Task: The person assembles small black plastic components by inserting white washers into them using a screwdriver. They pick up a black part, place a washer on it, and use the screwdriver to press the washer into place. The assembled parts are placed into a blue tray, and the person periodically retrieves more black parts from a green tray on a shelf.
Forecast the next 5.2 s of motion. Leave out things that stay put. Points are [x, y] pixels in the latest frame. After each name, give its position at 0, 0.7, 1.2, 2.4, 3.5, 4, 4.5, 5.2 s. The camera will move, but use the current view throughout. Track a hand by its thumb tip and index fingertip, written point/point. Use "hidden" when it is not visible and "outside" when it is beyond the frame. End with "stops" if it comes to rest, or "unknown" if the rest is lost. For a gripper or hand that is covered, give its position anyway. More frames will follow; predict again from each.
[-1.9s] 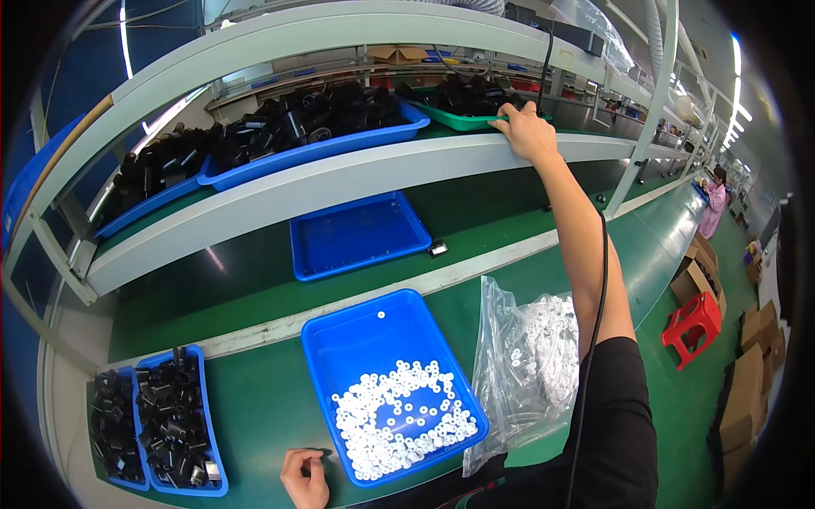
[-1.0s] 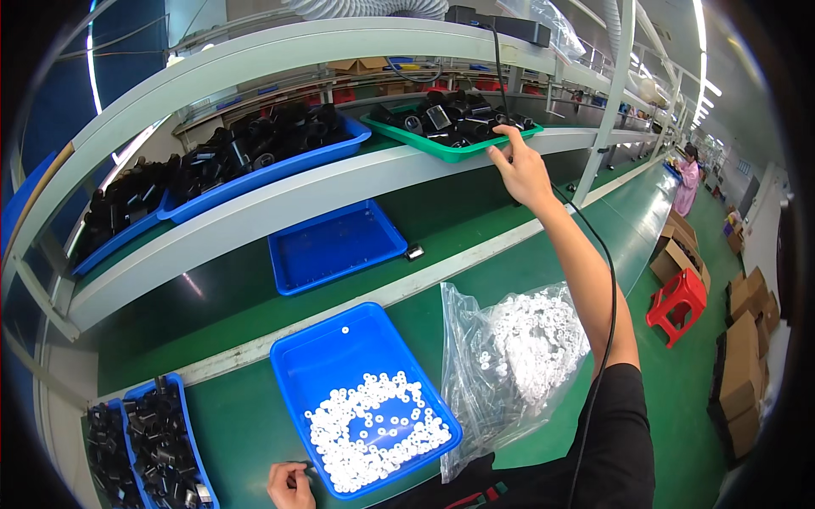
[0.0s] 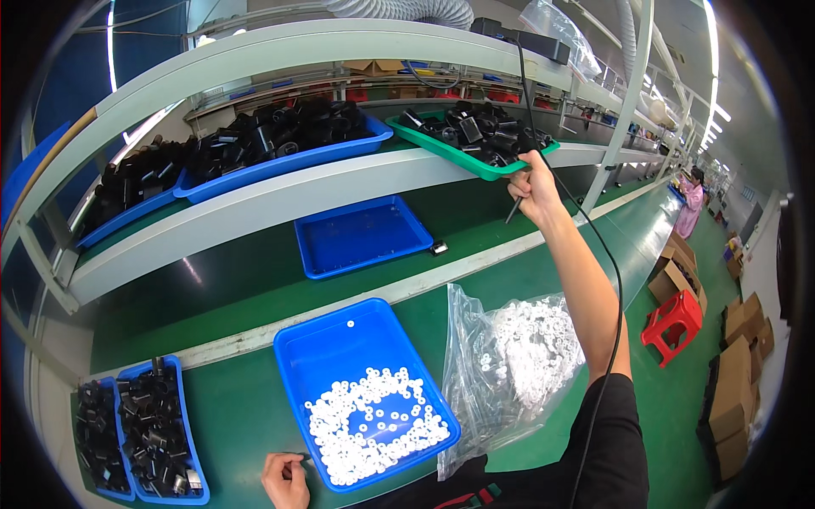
green tray of black parts: [474, 140] [486, 156] [468, 173] [443, 332] [339, 327] [342, 331] [343, 331] [341, 337]
black rod-shaped pressing tool: [514, 209] [550, 233] [548, 258] hidden [408, 415] [416, 412] [423, 409] [437, 407]
left hand: [294, 461]/[298, 457] [293, 461]/[296, 456] [294, 460]/[297, 455] [404, 484]/[371, 402] [257, 357]/[262, 337] [248, 335]/[259, 321] [255, 343]/[262, 327] [263, 361]/[254, 341]
right hand: [522, 153]/[520, 162] [558, 180]/[558, 192] [557, 192]/[556, 204] [574, 352]/[529, 329] [369, 388]/[363, 380] [417, 420]/[391, 408] [361, 420]/[339, 394] [385, 428]/[375, 410]

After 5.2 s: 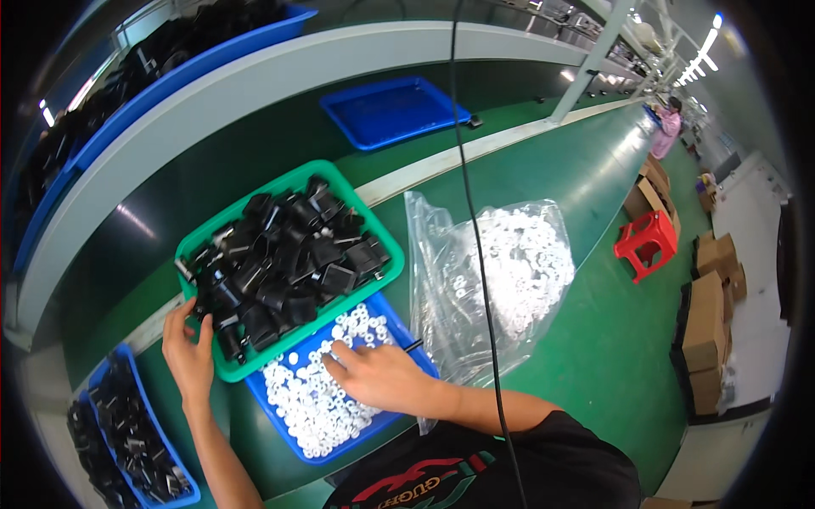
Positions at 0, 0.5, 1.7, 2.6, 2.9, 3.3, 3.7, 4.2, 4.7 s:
black rod-shaped pressing tool: [410, 347] [409, 345] [376, 397] [306, 391] [302, 391] [299, 393] [346, 409] [410, 345] [408, 345]
black plastic housing: hidden [205, 351] [324, 396] [321, 402] [327, 403] [322, 401] [287, 398] [266, 426] [145, 277]
left hand: [206, 322]/[192, 301] [194, 363]/[180, 334] [346, 402]/[320, 371] [353, 402]/[313, 385] [358, 405]/[315, 383] [341, 383]/[312, 385] [318, 390]/[275, 380] [303, 427]/[252, 406] [154, 273]/[146, 272]
right hand: [354, 379]/[339, 359] [344, 373]/[341, 358] [335, 423]/[308, 378] [335, 427]/[374, 411] [322, 416]/[352, 416] [319, 410]/[352, 410] [385, 434]/[395, 429] [362, 385]/[349, 374] [354, 387]/[351, 381]

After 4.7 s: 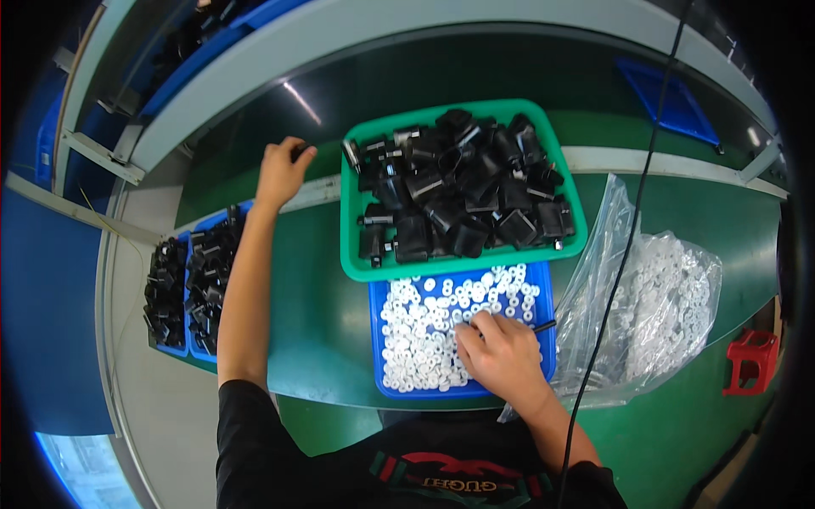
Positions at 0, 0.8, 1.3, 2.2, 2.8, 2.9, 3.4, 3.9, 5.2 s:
black rod-shaped pressing tool: [542, 327] [539, 325] [537, 326] [523, 361] [492, 366] [494, 365] [478, 346] [436, 335] [553, 313]
black plastic housing: hidden hidden [334, 159] [437, 326] [449, 334] [451, 332] [436, 337] [438, 350] [333, 222]
left hand: [310, 151]/[301, 147] [361, 136]/[345, 137] [343, 157]/[340, 138] [454, 348]/[453, 305] [461, 360]/[460, 311] [462, 363]/[463, 313] [459, 353]/[449, 325] [462, 359]/[443, 328] [343, 227]/[324, 200]
right hand: [469, 341]/[470, 334] [462, 355]/[475, 344] [466, 346]/[471, 338] [469, 348]/[480, 327] [443, 361]/[447, 316] [445, 360]/[452, 313] [529, 392]/[544, 404] [456, 385]/[464, 388] [478, 335]/[478, 322]

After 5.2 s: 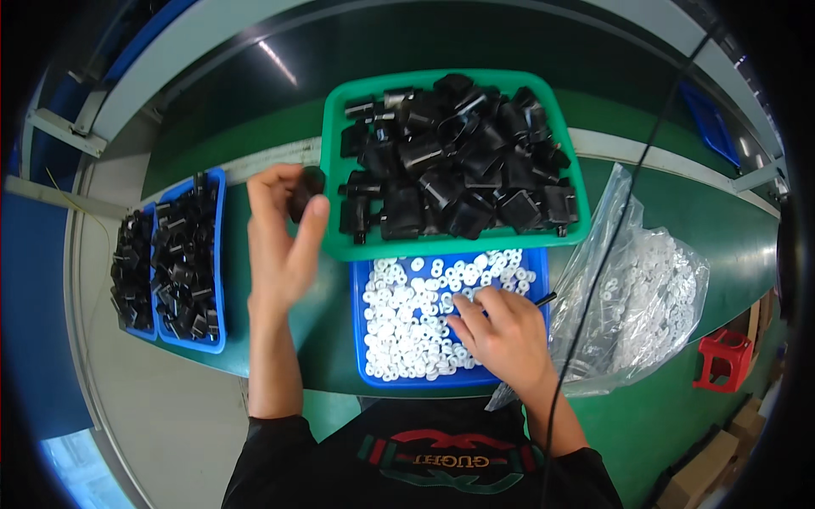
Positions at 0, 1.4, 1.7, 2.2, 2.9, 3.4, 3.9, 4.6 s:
black rod-shaped pressing tool: [544, 300] [543, 300] [542, 303] [553, 307] [481, 377] [471, 357] [471, 329] [423, 324]
black plastic housing: [386, 127] [399, 114] [378, 125] [415, 306] [435, 311] [422, 313] [408, 320] [419, 333]
small white washer: hidden hidden hidden hidden [457, 349] [423, 312] hidden hidden
left hand: [317, 200]/[295, 168] [404, 136]/[389, 107] [390, 157]/[379, 102] [412, 332]/[425, 291] [429, 334]/[422, 297] [438, 339]/[442, 281] [438, 331]/[424, 300] [438, 341]/[434, 320]
right hand: [463, 320]/[464, 306] [464, 309]/[469, 304] [468, 317]/[467, 301] [477, 318]/[474, 308] [446, 349]/[440, 325] [427, 340]/[438, 299] [511, 392]/[532, 403] [450, 367]/[463, 385]

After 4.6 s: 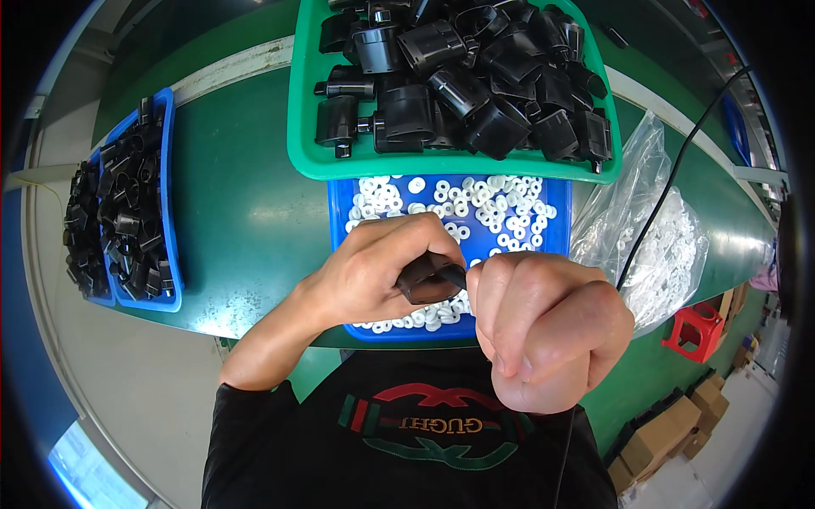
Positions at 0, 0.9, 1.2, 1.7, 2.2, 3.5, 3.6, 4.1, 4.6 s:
black rod-shaped pressing tool: [456, 276] [562, 280] [562, 232] [535, 222] [530, 229] [557, 237] [548, 243] [507, 326] [517, 324]
black plastic housing: [428, 277] [392, 255] [375, 238] [245, 17] outside hidden hidden hidden hidden
black plastic housing: hidden hidden hidden hidden hidden [437, 252] [429, 264] [435, 286] [431, 283]
small white washer: hidden hidden hidden hidden hidden [473, 281] [474, 302] hidden hidden
left hand: [447, 286]/[449, 261] [432, 275]/[422, 248] [391, 291]/[402, 222] [266, 17]/[239, 4] outside [438, 284]/[444, 207] [441, 308]/[432, 225] [445, 318]/[434, 254] [444, 301]/[454, 246]
right hand: [493, 338]/[517, 368] [604, 369]/[605, 376] [481, 247]/[472, 239] [463, 243]/[452, 209] [455, 250]/[452, 222] [448, 285]/[475, 272] [446, 309]/[475, 289] [424, 328]/[442, 282] [451, 320]/[465, 282]

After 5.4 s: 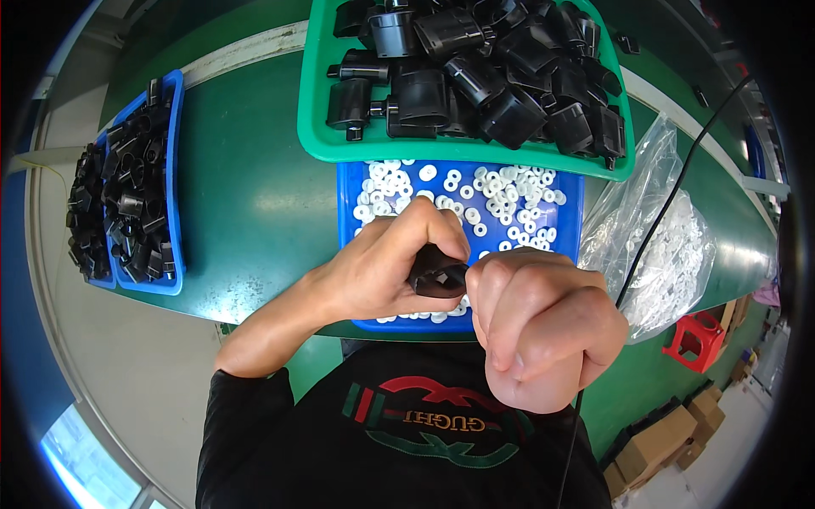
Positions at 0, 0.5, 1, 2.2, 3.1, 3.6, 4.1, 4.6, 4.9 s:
black rod-shaped pressing tool: [458, 274] [453, 277] [456, 265] [563, 221] [554, 212] [561, 215] [561, 249] [557, 308] [547, 332]
black plastic housing: [437, 272] [438, 280] [426, 257] outside hidden hidden hidden hidden hidden
black plastic housing: hidden hidden hidden hidden [391, 15] [411, 32] [376, 163] [449, 266] [456, 262]
small white washer: hidden hidden hidden hidden hidden hidden hidden [507, 276] [482, 295]
left hand: [465, 313]/[451, 248] [470, 319]/[455, 256] [457, 285]/[438, 232] outside [408, 27]/outside [416, 58]/[431, 12] [379, 214]/[379, 130] [428, 300]/[442, 230] [436, 285]/[465, 233]
right hand: [490, 337]/[506, 363] [476, 348]/[503, 371] [496, 319]/[539, 332] [490, 232]/[493, 220] [473, 237]/[487, 223] [483, 236]/[491, 227] [493, 240]/[500, 211] [481, 287]/[506, 260] [452, 312]/[473, 277]

